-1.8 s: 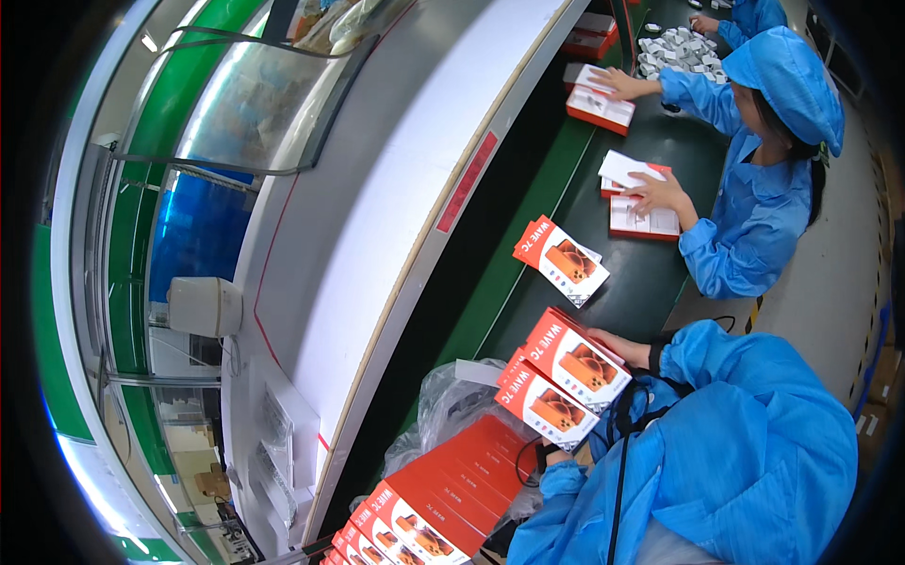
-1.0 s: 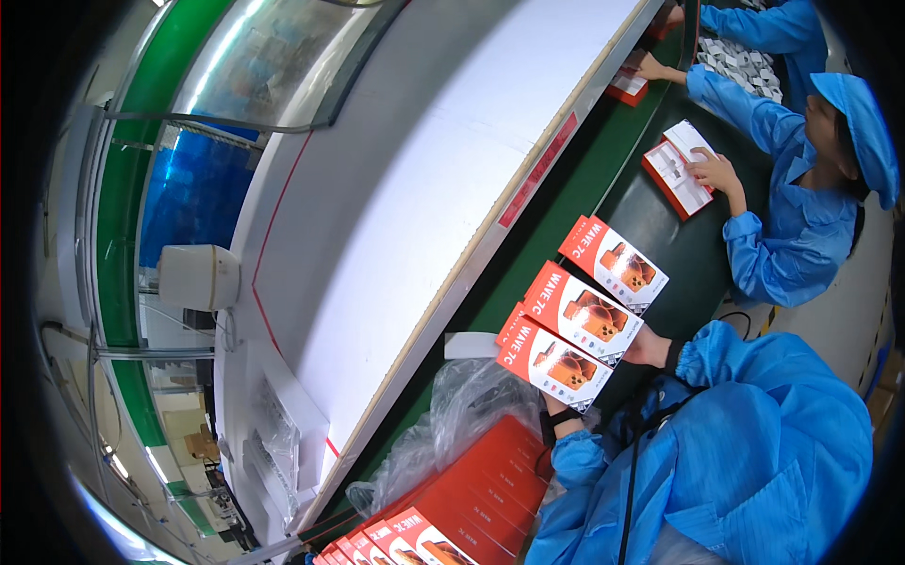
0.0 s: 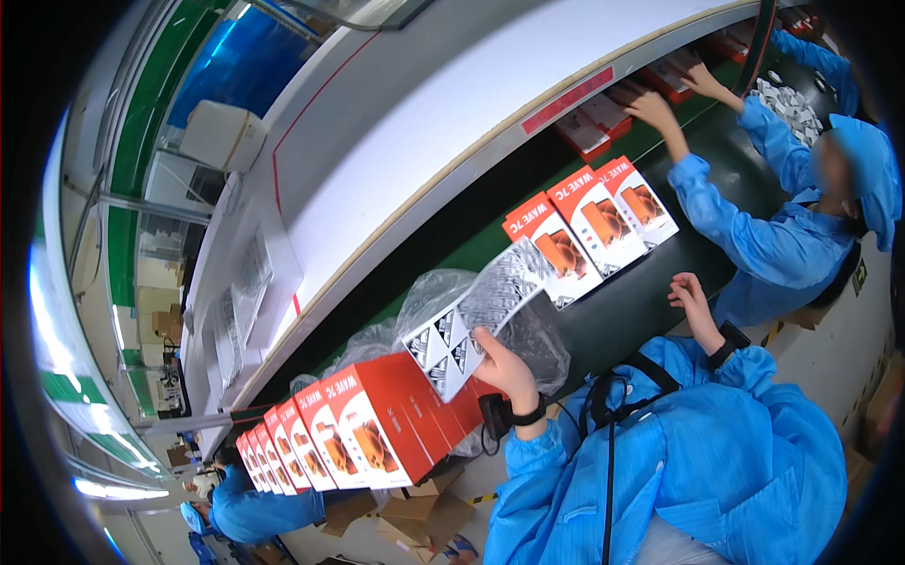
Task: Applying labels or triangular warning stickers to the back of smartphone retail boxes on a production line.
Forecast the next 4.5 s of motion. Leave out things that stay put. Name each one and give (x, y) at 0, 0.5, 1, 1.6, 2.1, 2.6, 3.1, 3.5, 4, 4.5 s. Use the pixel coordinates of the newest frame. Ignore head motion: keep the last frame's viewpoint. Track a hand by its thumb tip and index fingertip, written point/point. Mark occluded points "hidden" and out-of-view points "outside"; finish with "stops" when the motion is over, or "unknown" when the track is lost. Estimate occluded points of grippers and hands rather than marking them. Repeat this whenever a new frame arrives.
sheet of triangular stickers: (470, 322) (517, 526) outside (337, 561) (310, 526) (318, 517) (279, 532) (277, 535) (263, 535) (260, 535)
left hand: (476, 331)/(461, 323) (560, 455)/(522, 440) (523, 521)/(509, 514) (417, 528)/(410, 523) (396, 517)/(387, 509) (396, 516)/(380, 504) (384, 535)/(368, 521) (379, 543)/(368, 531) (362, 532)/(360, 518) (358, 525)/(352, 517)
right hand: (677, 287)/(673, 279) (585, 442)/(586, 434) (535, 523)/(523, 517) (435, 544)/(438, 539) (381, 473)/(393, 469) (386, 474)/(398, 471) (390, 533)/(392, 518) (377, 536)/(364, 528) (362, 537)/(348, 530) (351, 533)/(339, 527)

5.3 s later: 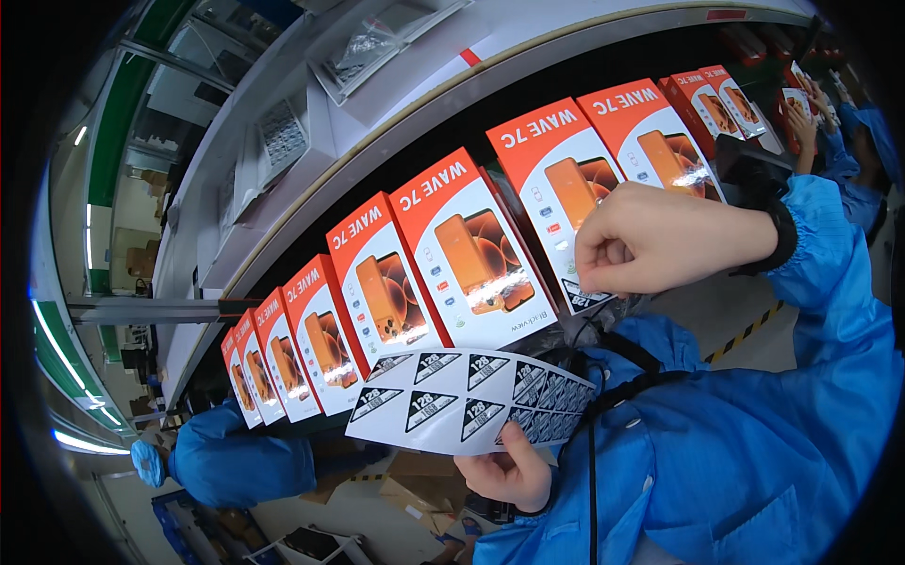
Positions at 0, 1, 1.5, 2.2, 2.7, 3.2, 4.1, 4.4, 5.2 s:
sheet of triangular stickers: (470, 401) (458, 403) (456, 402) (475, 378) (446, 425) (389, 408) (405, 396) (398, 403) (379, 470)
black triangular sticker: hidden hidden hidden hidden hidden (464, 390) (478, 344) (464, 342) (459, 346)
left hand: (501, 429)/(467, 419) (494, 431)/(446, 419) (487, 430)/(438, 422) (501, 427)/(458, 406) (478, 442)/(446, 427) (435, 439)/(407, 434) (437, 434)/(411, 423) (430, 436)/(405, 431) (423, 466)/(422, 449)
right hand: (596, 287)/(604, 283) (595, 285)/(603, 284) (594, 289)/(602, 288) (577, 399)/(568, 376) (536, 430)/(529, 410) (489, 394)/(498, 379) (497, 334)/(505, 333) (478, 331)/(480, 302) (432, 471)/(415, 454)

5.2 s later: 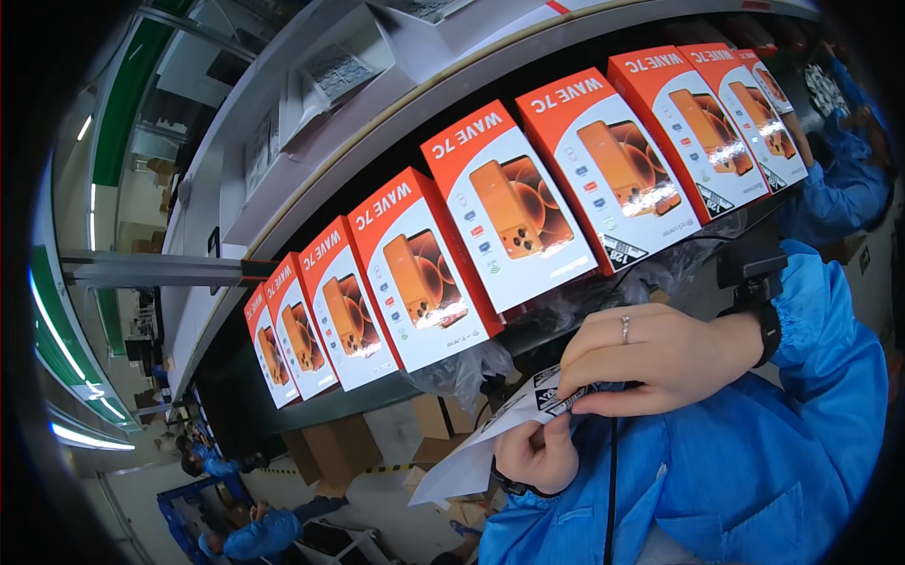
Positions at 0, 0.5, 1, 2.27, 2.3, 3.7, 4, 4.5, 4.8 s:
sheet of triangular stickers: (498, 431) (405, 384) (419, 387) (489, 469) (484, 467) (355, 413) (355, 398) (343, 472) (318, 440)
black triangular sticker: hidden (507, 378) (504, 295) stops
black triangular sticker: hidden hidden hidden hidden hidden (425, 347) (418, 352) (406, 360) (406, 360)
left hand: (551, 419)/(539, 401) (490, 404)/(469, 396) (479, 404)/(465, 391) (565, 447)/(530, 444) (561, 445)/(533, 442) (387, 431)/(346, 422) (395, 467)/(366, 436) (387, 460)/(378, 444) (395, 450)/(367, 440)
right hand: (584, 413)/(569, 392) (542, 378)/(545, 362) (532, 284)/(548, 292) (595, 436)/(582, 422) (590, 433)/(577, 422) (437, 357)/(443, 331) (401, 417)/(413, 395) (378, 465)/(362, 451) (369, 458)/(364, 447)

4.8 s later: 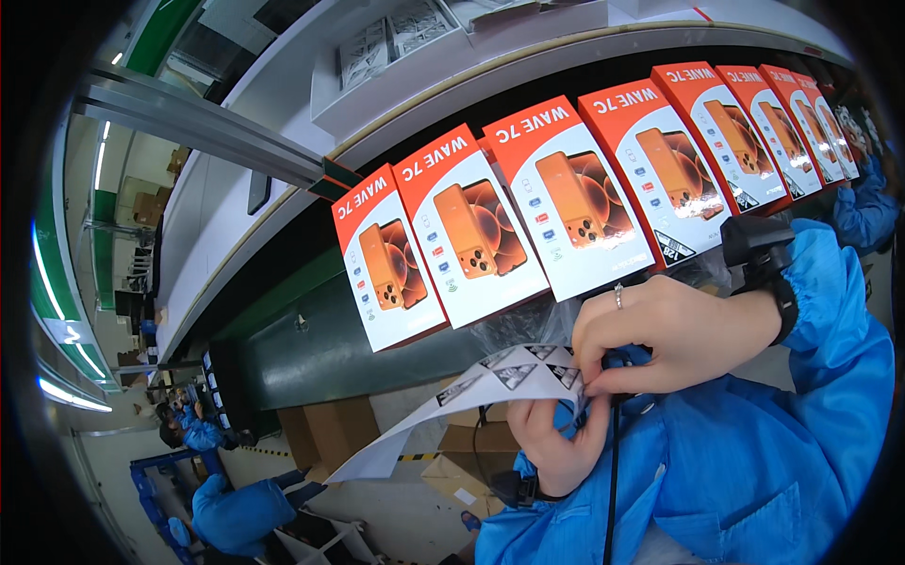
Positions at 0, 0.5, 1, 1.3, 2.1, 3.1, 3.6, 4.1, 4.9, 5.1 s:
sheet of triangular stickers: (474, 393) (451, 385) (465, 391) (514, 382) (448, 402) (385, 394) (388, 394) (418, 389) (346, 433) (350, 412)
black triangular sticker: hidden hidden hidden hidden (522, 395) (458, 312) (460, 316) (441, 314) stops
left hand: (593, 393)/(559, 383) (520, 385)/(502, 378) (522, 398)/(471, 390) (577, 405)/(511, 395) (527, 413)/(481, 407) (423, 397)/(367, 396) (426, 402)/(367, 400) (439, 437)/(400, 404) (421, 432)/(405, 413) (423, 409)/(382, 393)
right hand: (603, 395)/(598, 379) (585, 276)/(593, 276) (583, 264)/(590, 248) (621, 388)/(610, 359) (551, 404)/(560, 388) (484, 300)/(499, 303) (487, 303)/(498, 301) (457, 394)/(476, 359) (411, 436)/(409, 419) (407, 426)/(400, 411)

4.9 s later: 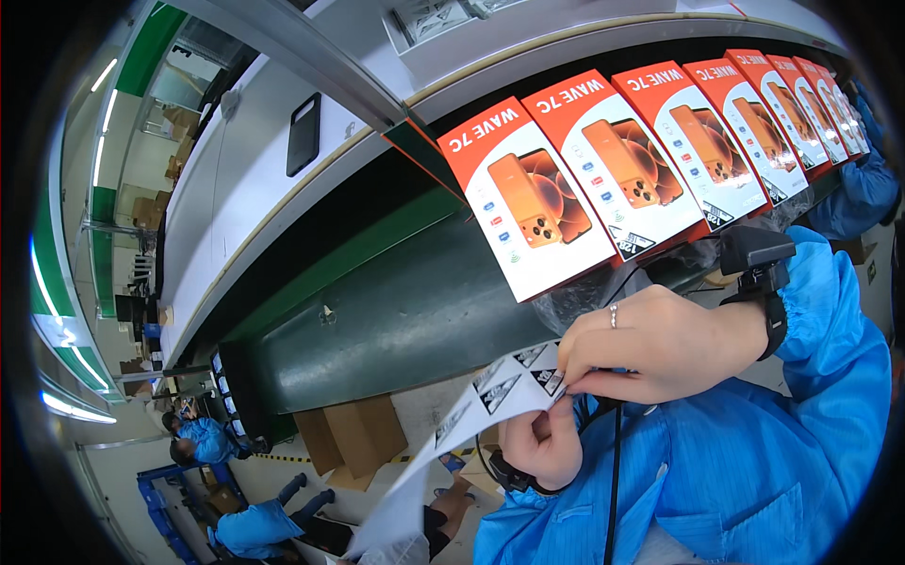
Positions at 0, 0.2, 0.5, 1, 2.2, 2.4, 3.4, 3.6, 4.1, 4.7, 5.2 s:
sheet of triangular stickers: (474, 417) (450, 395) (450, 375) (446, 365) (467, 229) (457, 233) (736, 157) (836, 88) (728, 93) hidden hidden
bunch of red and white phone boxes: (568, 184) (568, 184) (568, 184) (568, 184) (545, 176) (581, 135) (805, 88) hidden (783, 98) hidden (836, 77)
black triangular sticker: (631, 242) (631, 242) hidden hidden (611, 233) (696, 230) hidden hidden hidden hidden hidden
black triangular sticker: (549, 380) (551, 380) (530, 291) (531, 290) hidden hidden hidden hidden hidden hidden hidden
left hand: (560, 401)/(535, 382) (541, 379)/(495, 365) (489, 385)/(444, 379) (487, 376)/(445, 368) (434, 252)/(448, 216) (429, 250)/(437, 195) (767, 167)/(689, 91) (853, 112)/(823, 82) (751, 89)/(743, 83) unknown
right hand: (588, 396)/(585, 373) (575, 387)/(569, 368) (543, 282)/(556, 277) (545, 278)/(557, 278) (595, 173)/(583, 124) (690, 138)/(639, 62) unknown

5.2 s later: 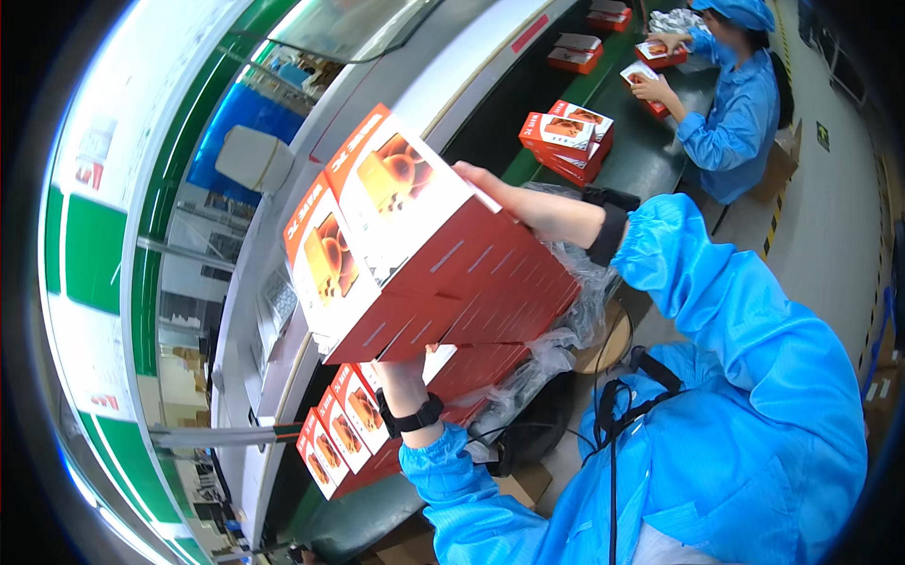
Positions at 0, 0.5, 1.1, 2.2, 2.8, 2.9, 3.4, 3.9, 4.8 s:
bunch of red and white phone boxes: (568, 138) (568, 138) (568, 138) (585, 107) (590, 101) stops
sheet of triangular stickers: hidden hidden (565, 250) (553, 167) (560, 282) (552, 281) (533, 262) (538, 261) (666, 203)
bunch of red and white phone boxes: (396, 247) (514, 128) (635, 179) (634, 179) (627, 198) (611, 201) (560, 189) (564, 161) (576, 97)
left hand: (365, 326)/(384, 303) (488, 262)/(480, 246) (631, 252)/(628, 249) (560, 158)/(574, 157) (608, 265)/(622, 258) (599, 264)/(612, 256) (558, 245)/(570, 237) (542, 210)/(554, 202) (687, 201)/(651, 207)
right hand: (457, 159)/(429, 196) (612, 65)/(567, 78) (654, 158)/(639, 165) (658, 181)/(648, 190) (636, 172)/(628, 192) (621, 172)/(612, 189) (605, 186)/(593, 192) (612, 170)/(599, 178) (684, 181)/(685, 184)

